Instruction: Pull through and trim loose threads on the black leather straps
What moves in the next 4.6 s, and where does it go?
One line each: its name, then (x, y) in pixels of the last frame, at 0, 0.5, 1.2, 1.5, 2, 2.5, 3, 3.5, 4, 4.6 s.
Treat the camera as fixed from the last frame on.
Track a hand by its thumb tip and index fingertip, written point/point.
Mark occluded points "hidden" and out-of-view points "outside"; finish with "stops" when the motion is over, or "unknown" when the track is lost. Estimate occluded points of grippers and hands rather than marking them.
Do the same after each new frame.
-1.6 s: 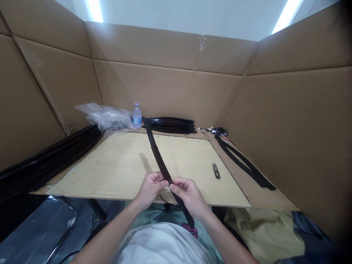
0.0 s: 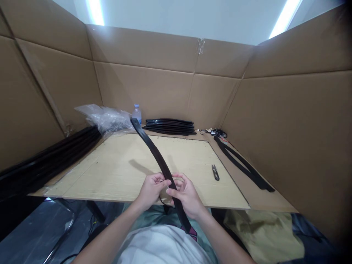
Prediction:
left hand: (171, 181)/(168, 184) (166, 175)/(160, 181) (169, 178)/(162, 184) (166, 176)/(161, 182) (169, 180)/(163, 184) (169, 179)/(164, 185) (171, 184)/(164, 188) (170, 180)/(165, 185) (171, 183)/(166, 186) (172, 185)/(169, 182)
right hand: (168, 191)/(174, 180) (176, 182)/(176, 182) (170, 193)/(176, 186) (175, 181)/(176, 185) (169, 192)/(172, 188) (174, 183)/(174, 185) (170, 195)/(177, 189) (176, 182)/(179, 185) (170, 192)/(173, 189) (172, 190)/(174, 184)

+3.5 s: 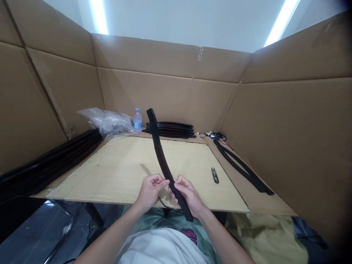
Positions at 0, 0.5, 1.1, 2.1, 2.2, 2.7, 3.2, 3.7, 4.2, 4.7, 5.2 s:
curved black strap with leather sleeve: (163, 164) (161, 167) (162, 168) (161, 164) (161, 167) (164, 168) (164, 167) (163, 168) (165, 170) (172, 169) (170, 168)
left hand: (170, 182)/(165, 187) (171, 185)/(166, 188) (171, 187)/(169, 184) (171, 184)/(167, 185) (172, 184)/(168, 184) (172, 186)/(168, 192) (172, 185)/(169, 191) (171, 181)/(165, 187) (172, 184)/(168, 187) (174, 187)/(170, 192) (172, 185)/(167, 191)
right hand: (175, 184)/(179, 187) (170, 194)/(173, 191) (172, 192)/(174, 186) (172, 186)/(173, 183) (171, 190)/(171, 183) (171, 190)/(176, 189) (177, 180)/(175, 190) (176, 180)/(175, 190) (173, 189)/(173, 185) (174, 190)/(178, 191) (179, 181)/(180, 191)

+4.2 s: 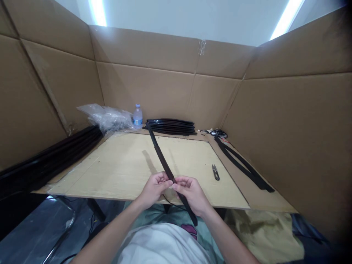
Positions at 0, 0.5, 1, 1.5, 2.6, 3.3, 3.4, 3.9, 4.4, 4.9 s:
curved black strap with leather sleeve: (166, 166) (173, 166) (171, 165) (171, 166) (164, 165) (167, 168) (166, 167) (169, 168) stops
right hand: (174, 186)/(174, 182) (175, 187)/(179, 188) (180, 178)/(181, 188) (180, 177)/(182, 186) (174, 189)/(177, 181) (180, 180)/(180, 188) (180, 179)/(180, 189) (181, 177)/(177, 188) (181, 178)/(178, 187) (182, 178)/(180, 186)

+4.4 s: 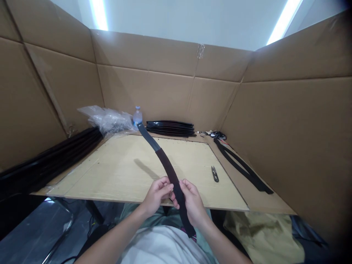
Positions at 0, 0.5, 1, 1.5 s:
right hand: (180, 179)/(177, 189) (181, 179)/(179, 188) (179, 184)/(180, 191) (177, 185)/(178, 179)

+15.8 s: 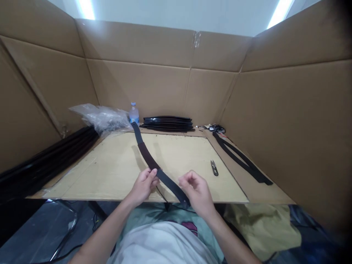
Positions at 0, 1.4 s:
left hand: (157, 169)/(158, 175) (167, 180)/(162, 178)
right hand: (181, 181)/(184, 184) (170, 182)/(170, 192)

